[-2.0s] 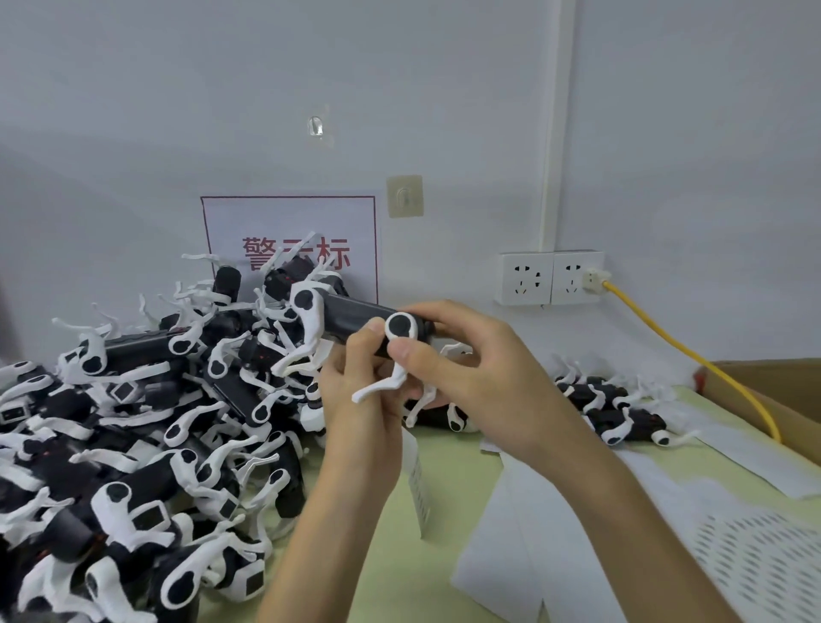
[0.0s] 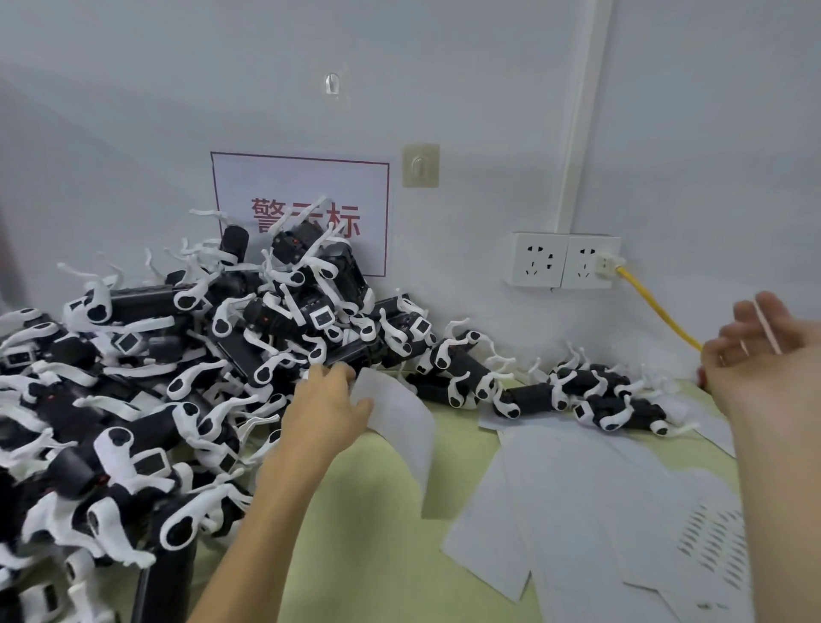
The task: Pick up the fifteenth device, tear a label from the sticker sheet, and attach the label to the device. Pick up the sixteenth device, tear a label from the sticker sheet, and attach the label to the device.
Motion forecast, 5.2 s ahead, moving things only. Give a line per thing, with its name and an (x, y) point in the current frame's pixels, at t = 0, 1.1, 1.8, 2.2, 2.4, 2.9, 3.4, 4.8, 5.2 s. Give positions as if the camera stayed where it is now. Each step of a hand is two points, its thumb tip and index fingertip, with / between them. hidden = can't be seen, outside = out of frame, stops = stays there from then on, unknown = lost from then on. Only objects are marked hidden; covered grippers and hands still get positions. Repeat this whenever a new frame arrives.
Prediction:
black and white robot dog toy: (349, 356) (360, 362) (363, 356) (360, 350) (367, 344) (446, 319) (493, 281) (349, 333) (431, 364)
white sticker sheet: (403, 424) (423, 439) (423, 439) (423, 439) (423, 439) (423, 439) (423, 439) (469, 335) (509, 284)
left hand: (366, 395)/(351, 373) (350, 391)/(355, 376) (344, 395)/(359, 373) (333, 367)/(342, 355) (326, 350)/(336, 338) (377, 296)/(389, 294) (396, 288)/(407, 290) (389, 306)/(385, 313) (470, 355)/(492, 320)
right hand: (763, 342)/(751, 311) (685, 313)/(685, 287) (681, 310)/(676, 286) (680, 310)/(677, 287) (680, 312)/(675, 289) (520, 324)/(503, 271) (528, 282)/(533, 273) (536, 312)/(528, 311) (561, 273)/(566, 266)

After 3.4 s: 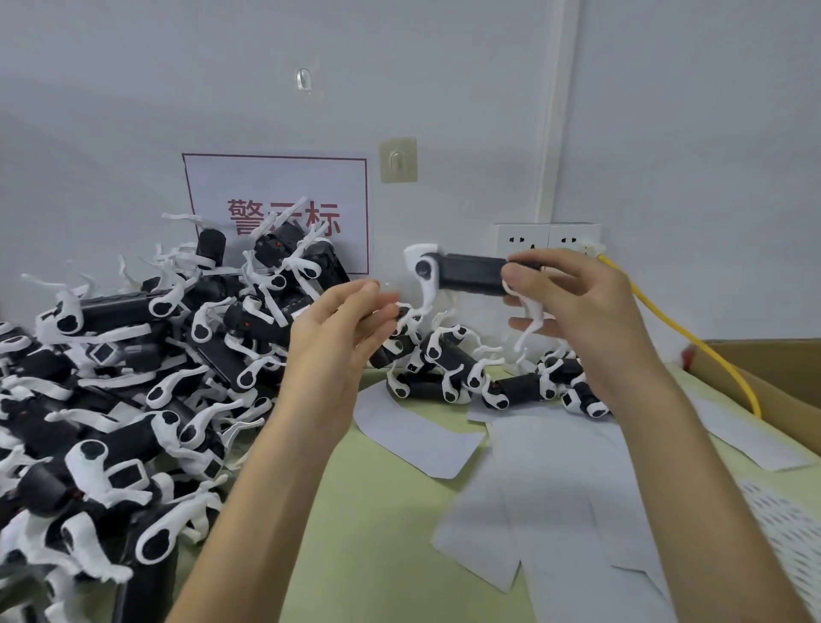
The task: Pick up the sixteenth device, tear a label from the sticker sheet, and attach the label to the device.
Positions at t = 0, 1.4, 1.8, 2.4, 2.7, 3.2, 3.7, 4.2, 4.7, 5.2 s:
black and white robot dog toy: (470, 274) (325, 333) (409, 359) (374, 325) (372, 327) (369, 324) (370, 323) (379, 326) (364, 317) (377, 325)
white sticker sheet: (413, 434) (450, 329) (484, 276) (465, 282) (466, 302) (461, 307) (445, 328) (440, 359) (407, 369) (410, 394)
left hand: (372, 284)/(385, 286) (364, 303)/(361, 310) (447, 349)/(469, 312) (405, 303)/(429, 271) (410, 308)/(433, 273) (403, 299)/(436, 272) (410, 312)/(424, 288) (423, 339)/(430, 306) (410, 325)/(409, 289) (423, 339)/(428, 307)
right hand: (504, 273)/(509, 263) (516, 303)/(508, 302) (538, 262)/(541, 255) (457, 301)/(454, 270) (455, 302)/(452, 269) (454, 293)/(442, 276) (446, 316)/(440, 309) (456, 303)/(459, 330) (437, 330)/(435, 317) (444, 333)/(447, 345)

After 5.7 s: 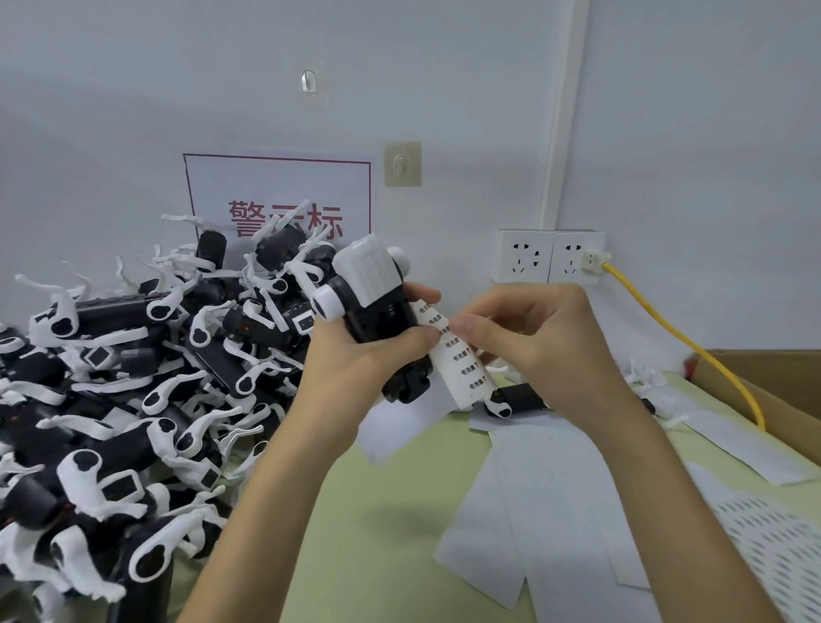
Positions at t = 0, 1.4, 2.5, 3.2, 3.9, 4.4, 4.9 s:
white sticker sheet: (432, 379) (437, 358) (451, 338) (425, 404) (375, 551) stops
small white printed label: hidden (439, 297) (441, 302) (464, 288) (454, 314) (445, 309) (444, 309)
left hand: (437, 335)/(434, 300) (427, 313)/(427, 288) (425, 324)/(433, 293) (408, 329)/(406, 309) (432, 318)/(430, 295) (429, 315)/(426, 290) (422, 286)/(415, 286)
right hand: (454, 320)/(455, 327) (448, 301)/(448, 291) (446, 305)/(454, 302) (471, 289)/(478, 282) (460, 314)/(459, 244) (452, 308)/(453, 309) (448, 312)/(453, 318)

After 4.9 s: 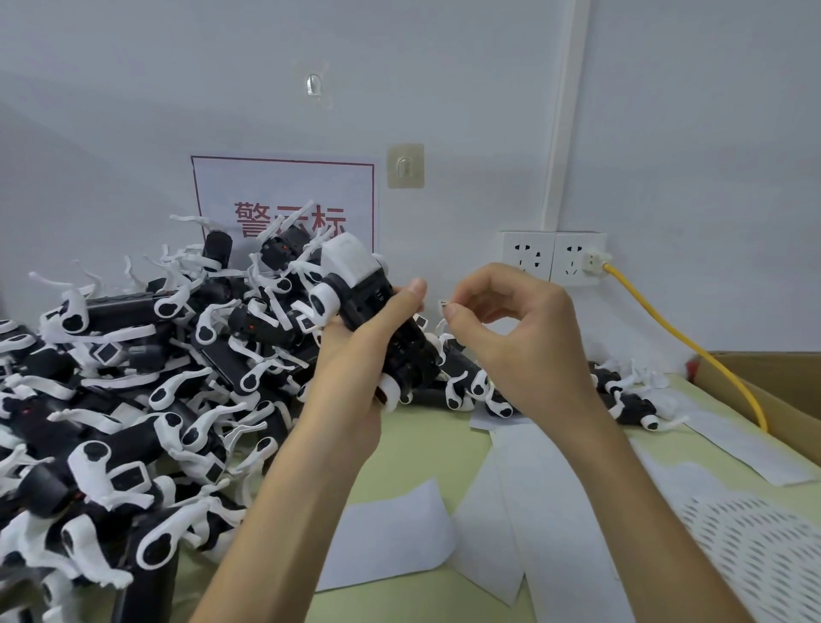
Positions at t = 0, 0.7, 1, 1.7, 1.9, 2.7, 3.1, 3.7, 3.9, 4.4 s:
black and white robot dog toy: (373, 316) (336, 282) (338, 268) (335, 257) (335, 256) (336, 257) (336, 261) (328, 270) stops
small white printed label: (444, 306) (424, 255) (394, 259) (368, 260) (366, 263) (371, 263) (369, 266) (359, 278) stops
left hand: (423, 284)/(416, 284) (350, 272)/(341, 279) (353, 267)/(354, 269) (357, 259)/(384, 279) (357, 258)/(389, 276) (374, 262)/(391, 278) (376, 269)/(378, 292) (361, 283)/(362, 300) (358, 285)/(358, 300) (357, 290)/(360, 311)
right hand: (448, 309)/(453, 315) (453, 287)/(424, 267) (423, 298)/(390, 273) (383, 319)/(354, 266) (385, 323)/(352, 271) (388, 323)/(354, 270) (384, 326)/(351, 275) (377, 332)/(342, 285) (373, 333)/(340, 287) (371, 337)/(343, 289)

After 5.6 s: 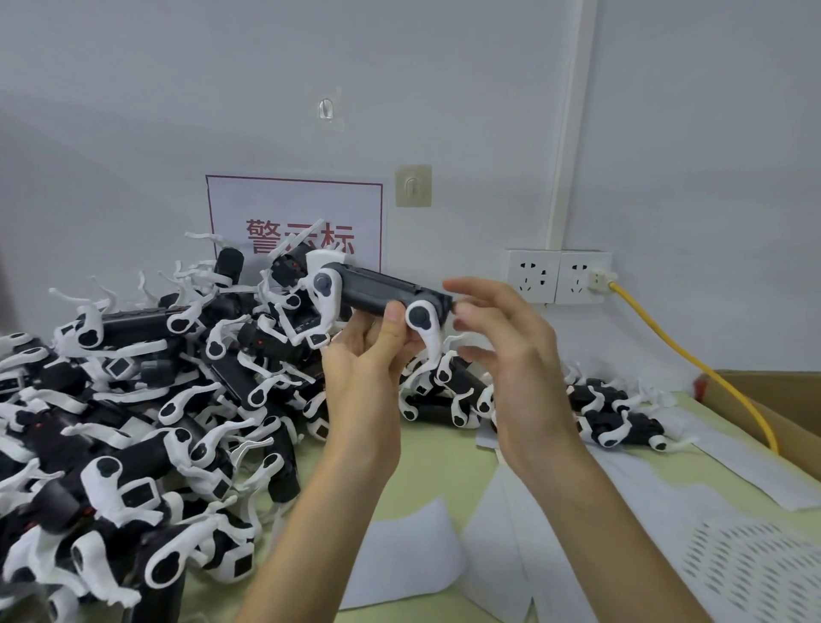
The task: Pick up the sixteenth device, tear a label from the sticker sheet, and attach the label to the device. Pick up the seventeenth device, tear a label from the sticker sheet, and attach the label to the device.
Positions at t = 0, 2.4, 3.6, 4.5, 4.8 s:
black and white robot dog toy: (236, 376) (236, 376) (245, 375) (403, 301) (442, 316)
left hand: (401, 303)/(403, 319) (259, 380)/(239, 381) (281, 361)/(291, 372) (412, 331)/(413, 342) (417, 328)/(420, 327)
right hand: (458, 313)/(439, 294) (731, 408)/(727, 372) (608, 330)/(598, 308) (565, 268)/(530, 258) (556, 266)/(513, 253)

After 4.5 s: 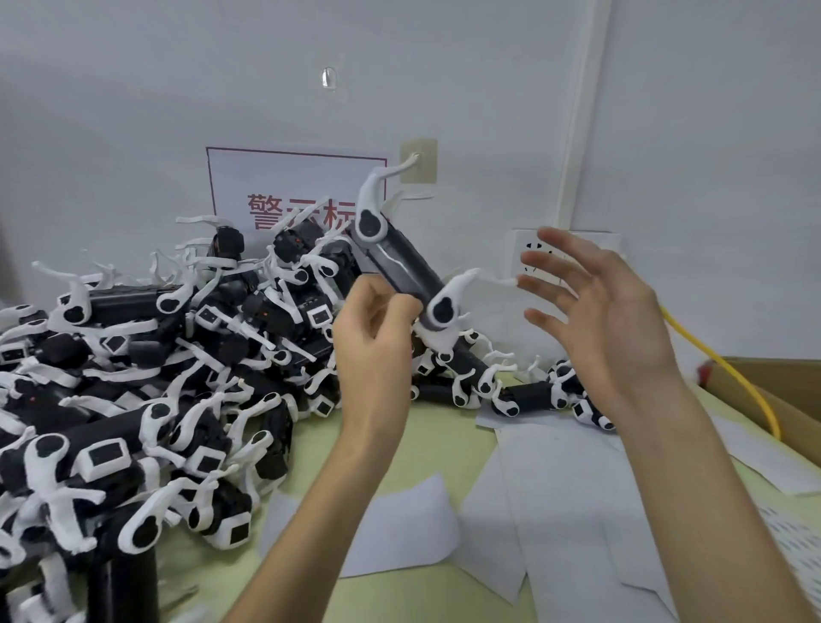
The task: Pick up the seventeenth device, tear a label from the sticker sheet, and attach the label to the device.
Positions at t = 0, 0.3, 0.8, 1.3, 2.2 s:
black and white robot dog toy: (402, 267) (441, 283) (444, 292) (460, 353) (510, 292)
left hand: (413, 305)/(413, 317) (417, 301)/(420, 301) (423, 279)/(411, 267) (435, 317)/(448, 304) (448, 293)/(467, 334)
right hand: (572, 243)/(535, 233) (562, 240)/(519, 228) (527, 261)/(481, 260) (478, 342)/(448, 327) (524, 271)/(516, 278)

